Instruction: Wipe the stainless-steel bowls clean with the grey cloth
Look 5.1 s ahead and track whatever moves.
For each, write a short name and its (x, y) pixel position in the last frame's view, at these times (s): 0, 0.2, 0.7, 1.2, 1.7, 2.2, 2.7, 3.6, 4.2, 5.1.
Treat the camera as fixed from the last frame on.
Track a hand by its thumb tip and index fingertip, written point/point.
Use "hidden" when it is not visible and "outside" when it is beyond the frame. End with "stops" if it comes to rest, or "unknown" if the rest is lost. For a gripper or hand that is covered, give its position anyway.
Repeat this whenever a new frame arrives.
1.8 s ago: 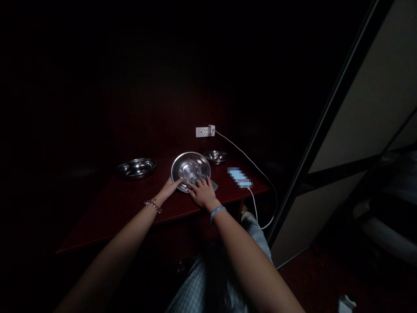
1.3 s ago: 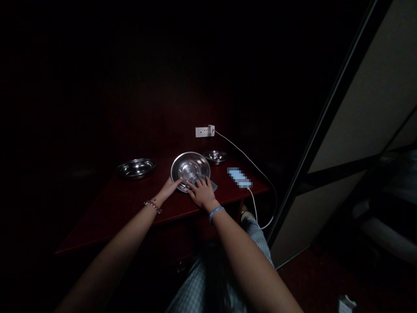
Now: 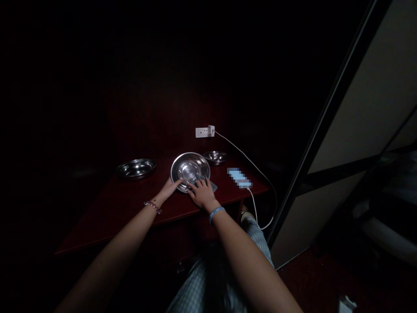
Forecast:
grey cloth: (206, 183) (206, 183) (206, 183) (206, 184) (206, 184) (206, 184) (206, 184) (206, 184) (206, 185) (184, 191)
right hand: (187, 190)/(188, 183) (187, 190)/(188, 184) (187, 190)/(188, 183) (187, 189)/(188, 182) (187, 190)/(188, 184) (186, 189)/(188, 183) (186, 189)/(188, 182) (186, 189)/(187, 183) (186, 189)/(189, 184) (176, 197)/(176, 184)

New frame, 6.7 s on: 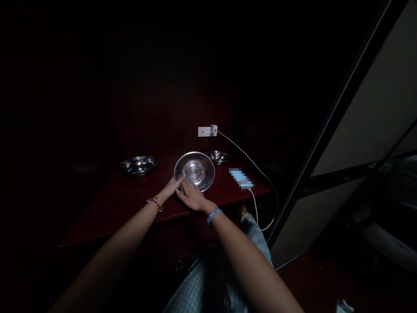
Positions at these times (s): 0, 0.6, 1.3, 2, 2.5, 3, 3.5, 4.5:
grey cloth: (184, 184) (206, 179) (196, 186) (194, 184) (192, 184) (184, 188) (200, 181) (182, 186)
left hand: (187, 174)/(186, 168) (183, 177)/(183, 168) (184, 172)/(184, 168) (174, 165)/(176, 163) (185, 172)/(183, 168) (182, 171)/(180, 165) (180, 169)/(180, 166) (180, 169)/(180, 168)
right hand: (175, 190)/(178, 179) (195, 188)/(199, 179) (183, 190)/(189, 184) (185, 190)/(189, 185) (183, 187)/(186, 183) (175, 192)/(174, 183) (190, 186)/(190, 187) (172, 195)/(172, 182)

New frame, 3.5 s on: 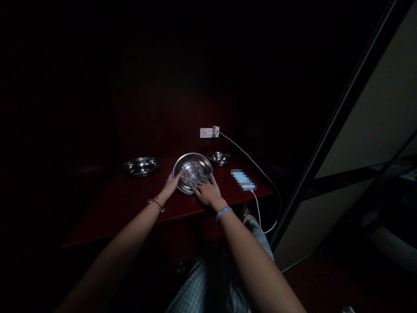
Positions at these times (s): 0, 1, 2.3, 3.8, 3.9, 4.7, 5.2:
grey cloth: (202, 182) (184, 187) (197, 185) (199, 187) (199, 189) (194, 191) (182, 189)
right hand: (192, 187)/(192, 188) (174, 196)/(174, 183) (187, 195)/(186, 187) (202, 184)/(197, 176) (200, 185)/(197, 179) (192, 185)/(192, 190) (176, 195)/(181, 183)

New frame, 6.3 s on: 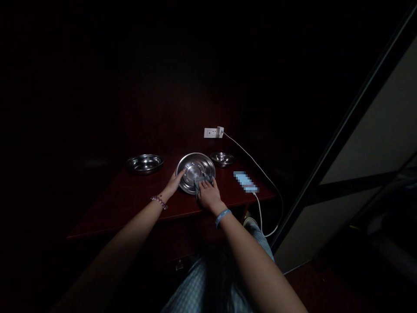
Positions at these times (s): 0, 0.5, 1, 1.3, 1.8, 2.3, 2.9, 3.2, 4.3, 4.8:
grey cloth: (203, 183) (193, 186) (185, 189) (191, 187) (204, 178) (199, 185) (185, 191) (191, 188) (188, 189) (197, 176)
left hand: (186, 168)/(186, 165) (189, 173)/(185, 167) (190, 172)/(189, 170) (183, 167)/(183, 168) (183, 167)/(184, 168) (183, 167)/(183, 164) (182, 168)/(183, 164) (181, 167)/(182, 164) (179, 166)/(181, 164) (177, 165)/(179, 165)
right hand: (197, 190)/(196, 182) (188, 191)/(190, 179) (176, 197)/(182, 180) (185, 196)/(185, 186) (198, 187)/(199, 181) (188, 195)/(192, 185) (177, 200)/(181, 183) (184, 196)/(185, 187) (177, 198)/(183, 185) (198, 178)/(191, 171)

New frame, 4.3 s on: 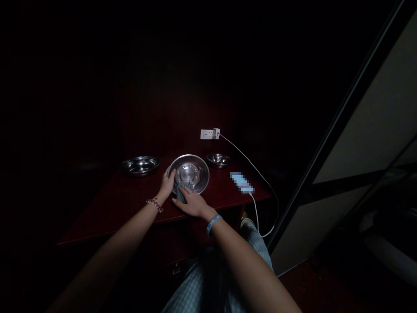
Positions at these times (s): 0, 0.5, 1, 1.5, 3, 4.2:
large stainless-steel bowl: (188, 175) (187, 176) (179, 168) (190, 167) (186, 174) (183, 175)
grey cloth: (184, 191) (193, 177) (208, 179) (215, 186) hidden (214, 171)
left hand: (175, 168)/(177, 166) (173, 167)/(175, 167) (164, 166)/(167, 165) (173, 166)/(176, 166) (168, 166)/(174, 163) (167, 170)/(167, 168)
right hand: (173, 200)/(179, 186) (194, 180)/(187, 172) (199, 181)/(202, 169) (192, 183)/(188, 183) unknown

